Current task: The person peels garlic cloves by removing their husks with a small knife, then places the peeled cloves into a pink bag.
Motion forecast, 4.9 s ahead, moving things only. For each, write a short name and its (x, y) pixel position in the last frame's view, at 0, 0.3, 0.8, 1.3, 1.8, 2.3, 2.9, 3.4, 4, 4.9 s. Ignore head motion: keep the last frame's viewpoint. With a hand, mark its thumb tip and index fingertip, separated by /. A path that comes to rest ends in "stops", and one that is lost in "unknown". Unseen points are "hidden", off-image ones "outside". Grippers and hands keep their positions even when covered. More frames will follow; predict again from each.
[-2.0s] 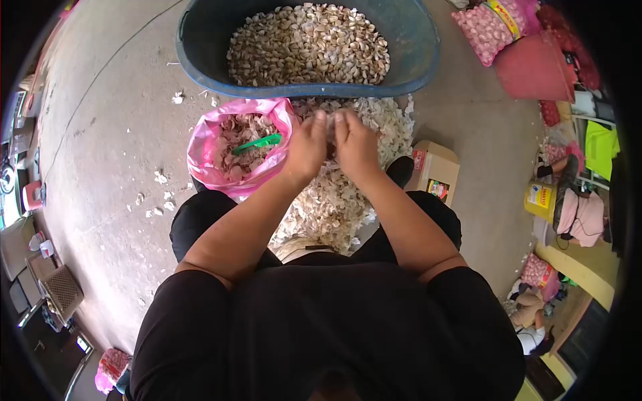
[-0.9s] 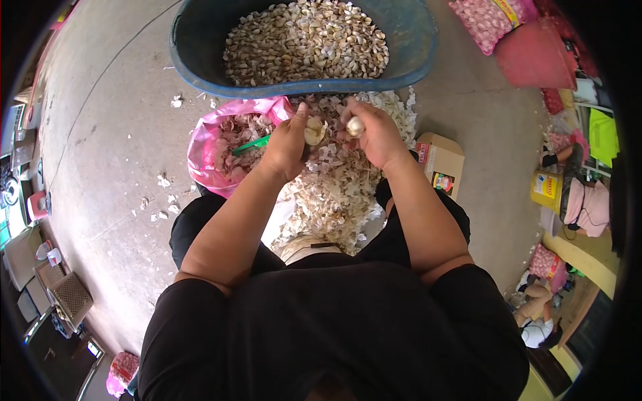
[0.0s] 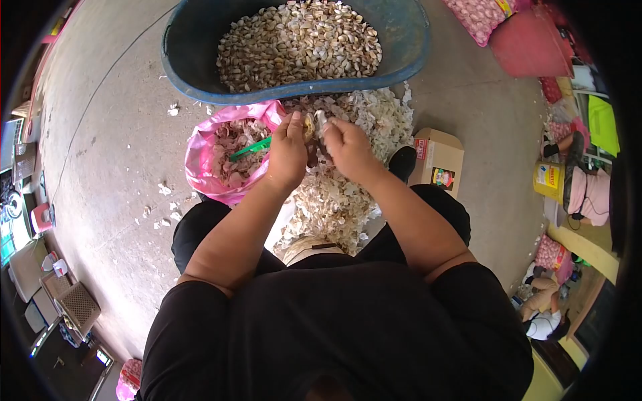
partly split garlic bulb: (312, 125) (314, 128) (313, 135) (315, 128) (320, 132) (323, 136) (328, 128) (326, 138) (341, 153) hidden
left hand: (299, 113)/(311, 122) (317, 130)/(316, 134) (321, 143)/(314, 130) (316, 137)/(312, 129) (320, 145)/(316, 127) (320, 151)/(310, 139) (317, 131)/(324, 124) (325, 136)/(325, 134) (322, 142)/(336, 147) (318, 53)/(322, 47)
right hand: (320, 126)/(323, 139) (332, 129)/(347, 130) (327, 128)/(332, 135) (329, 127)/(332, 132) (327, 134)/(328, 131) (323, 138)/(324, 134) (329, 137)/(320, 127) (329, 147)/(337, 135) (333, 164)/(346, 150) (439, 125)/(435, 124)

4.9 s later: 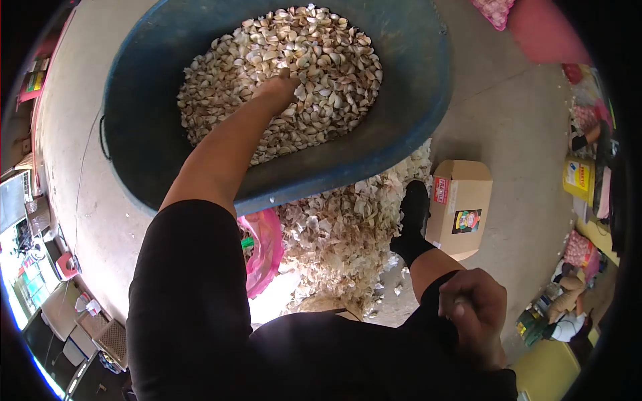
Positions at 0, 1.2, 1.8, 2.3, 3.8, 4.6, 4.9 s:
small cluster of garlic cloves: hidden hidden hidden hidden (253, 340) (250, 326) (255, 333)
left hand: (290, 97)/(295, 84) (273, 111)/(274, 106) (276, 129)/(280, 125) (271, 166)/(274, 153) (244, 347)/(256, 329) (229, 326)/(248, 314) (237, 335)/(249, 318)
right hand: (450, 306)/(448, 291) (441, 302)/(435, 284) (431, 307)/(424, 288) (400, 354)/(398, 344) (261, 343)/(260, 338) (284, 330)/(277, 325) (253, 346)/(262, 327)

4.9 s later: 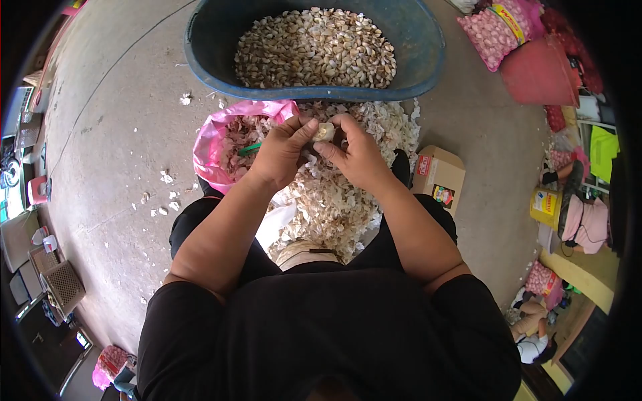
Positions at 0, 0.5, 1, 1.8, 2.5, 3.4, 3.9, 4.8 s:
small cluster of garlic cloves: (324, 131) (328, 129) (332, 131) (329, 137) (321, 151) (304, 124) (316, 131) (339, 145)
left hand: (314, 123)/(320, 123) (326, 133)/(326, 123) (322, 124)/(331, 123) (328, 143)/(334, 126) (329, 134)/(335, 135) (309, 125)/(316, 118) (309, 115)/(321, 123) (333, 118)/(343, 145)
right hand: (316, 145)/(329, 130) (332, 128)/(332, 127) (329, 139)/(333, 126) (333, 135)/(338, 137) (331, 145)/(334, 145) (376, 76)/(351, 78) (314, 135)/(321, 122) (342, 122)/(343, 131)

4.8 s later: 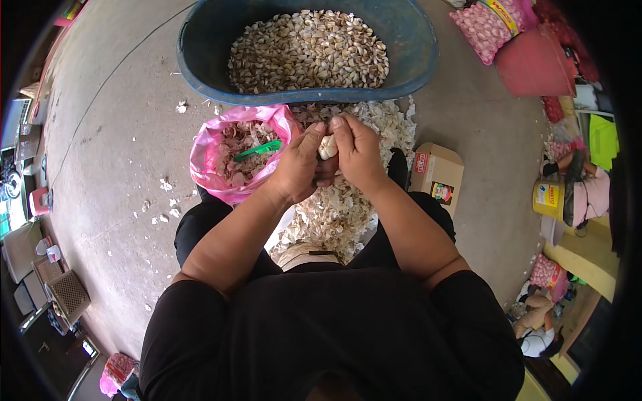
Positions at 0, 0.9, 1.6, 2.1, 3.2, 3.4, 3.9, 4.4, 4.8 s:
small cluster of garlic cloves: (327, 146) (316, 130) (327, 128) (325, 138) (318, 135) (323, 141) (320, 140) (321, 132) (318, 126)
left hand: (320, 120)/(331, 146) (315, 127)/(318, 128) (318, 125)/(323, 120) (330, 153)/(322, 129) (315, 126)/(324, 132) (318, 127)/(324, 138) (309, 123)/(319, 129) (301, 118)/(316, 120) (314, 125)/(320, 120)
right hand: (330, 124)/(332, 133) (317, 142)/(319, 123) (321, 128)/(323, 126) (325, 130)/(330, 130) (324, 142)/(325, 130) (317, 150)/(328, 137) (317, 144)/(321, 135) (348, 114)/(332, 124) (321, 127)/(317, 138)

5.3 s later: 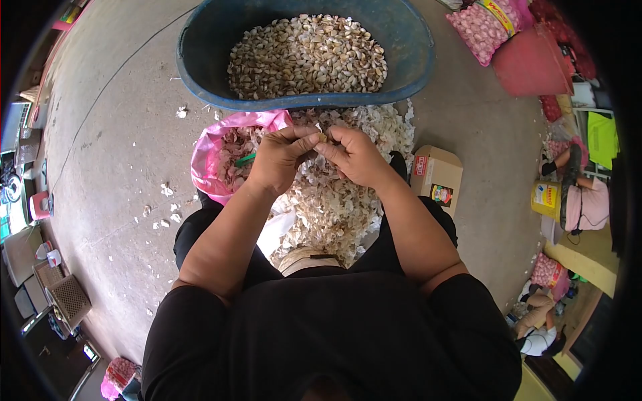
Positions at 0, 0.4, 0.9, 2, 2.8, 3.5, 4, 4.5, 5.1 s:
small cluster of garlic cloves: (321, 137) (321, 144) (359, 140) hidden (308, 144) (305, 150) (309, 153) hidden hidden
left hand: (312, 136)/(316, 133) (309, 137)/(315, 134) (305, 129)/(312, 129) (317, 157)/(313, 143) (307, 146)/(309, 139) (312, 156)/(308, 147) (309, 161)/(303, 150) (292, 155)/(290, 156) (242, 133)/(241, 129)
right hand: (320, 147)/(323, 151) (323, 146)/(326, 155) (358, 121)/(344, 133) (314, 145)/(326, 144) (312, 136)/(314, 143) (310, 139)/(314, 146) (309, 138)/(316, 147) (303, 141)/(296, 151) (264, 149)/(264, 148)

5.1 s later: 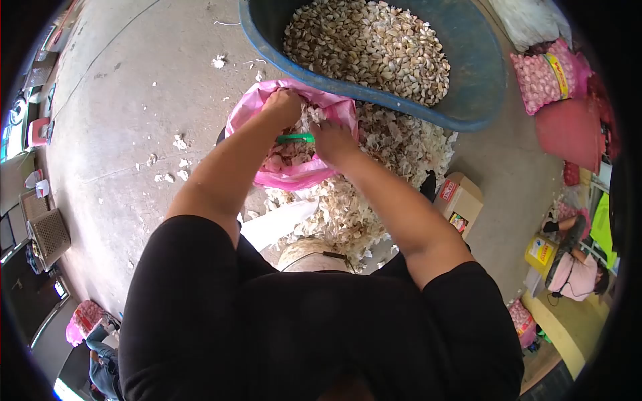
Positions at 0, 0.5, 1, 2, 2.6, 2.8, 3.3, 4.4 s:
green utility knife: (298, 137) (348, 156) (420, 158) (399, 170) (326, 146) (305, 140) stops
whole garlic bulb with husk: hidden hidden (348, 174) (348, 136) (350, 146) (366, 158) (393, 161) (420, 168)
left hand: (296, 107)/(293, 102) (295, 112)/(290, 106) (355, 197)/(366, 166) (342, 101)/(355, 124) (352, 118)/(348, 133) (365, 129)/(354, 140) (392, 126)/(401, 153) (424, 141)/(420, 164)
right hand: (319, 134)/(317, 132) (363, 165)/(365, 163) (410, 175)/(414, 179) (409, 189)/(403, 161) (345, 166)/(377, 120) (360, 172)/(388, 132) (381, 214)/(391, 217) (432, 152)/(419, 164)

